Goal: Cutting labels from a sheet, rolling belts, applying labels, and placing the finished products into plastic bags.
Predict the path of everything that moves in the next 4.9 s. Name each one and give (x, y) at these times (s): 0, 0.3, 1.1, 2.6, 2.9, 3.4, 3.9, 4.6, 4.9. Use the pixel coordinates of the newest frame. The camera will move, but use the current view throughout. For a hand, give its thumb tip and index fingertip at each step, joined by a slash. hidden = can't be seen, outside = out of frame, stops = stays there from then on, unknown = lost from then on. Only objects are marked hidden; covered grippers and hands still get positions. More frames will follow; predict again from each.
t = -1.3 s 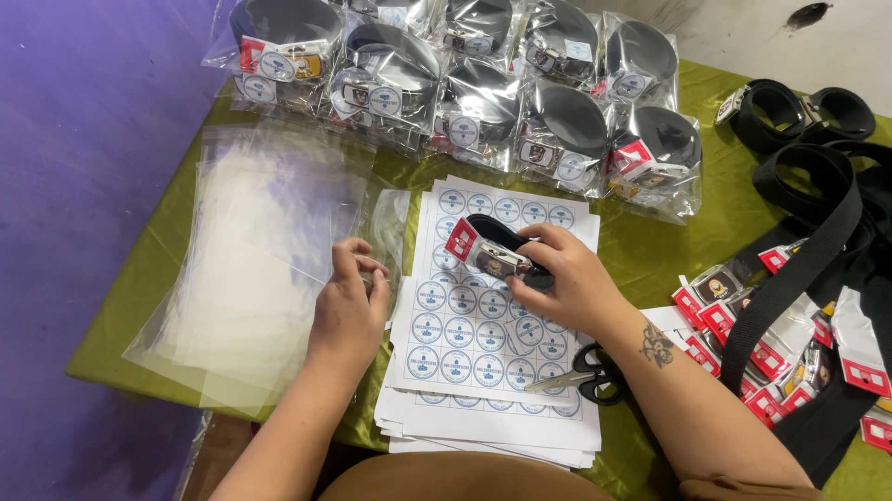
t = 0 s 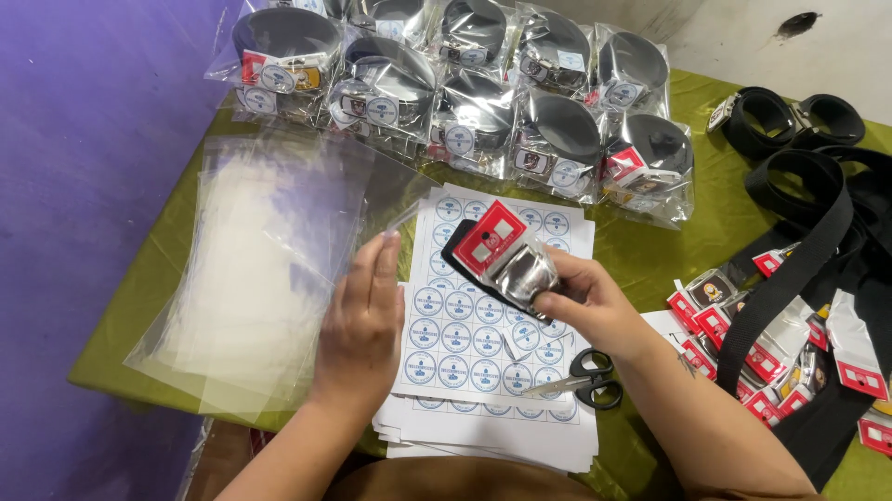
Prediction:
rolled black belt with buckle and red tag: (502, 264) (471, 290) (490, 278) (487, 261) (464, 281) (453, 276) (449, 289) (441, 269) (428, 270)
clear plastic bag: (411, 237) (392, 232) (413, 236) (441, 240) (441, 259) (439, 264) (431, 272) (435, 272) (422, 265)
left hand: (391, 290)/(396, 235) (414, 303)/(407, 251) (431, 313)/(469, 259) (366, 278)/(289, 238) (363, 272)/(405, 239) (439, 304)/(439, 267) (414, 286)/(444, 261) (444, 325)/(454, 263) (367, 281)/(404, 240)
right hand: (528, 296)/(511, 282) (498, 324)/(475, 313) (503, 289)/(503, 304) (525, 273)/(511, 283) (477, 314)/(478, 283) (476, 330)/(474, 290) (455, 362)/(458, 298) (484, 333)/(467, 307) (468, 334)/(458, 313)

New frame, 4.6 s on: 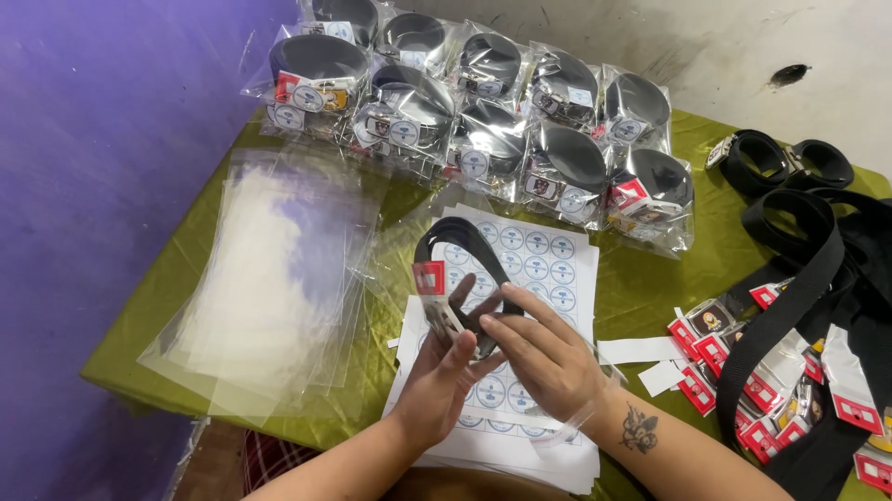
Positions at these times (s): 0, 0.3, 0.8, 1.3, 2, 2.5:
left hand: (465, 336)/(473, 278) (392, 290)/(425, 254) (459, 333)/(467, 280) (424, 305)/(442, 274) (419, 306)/(414, 257) (428, 314)/(421, 266)
right hand: (503, 346)/(488, 320) (485, 347)/(477, 326) (481, 356)/(497, 340) (463, 368)/(493, 332) (468, 371)/(473, 315) (490, 345)/(479, 322)

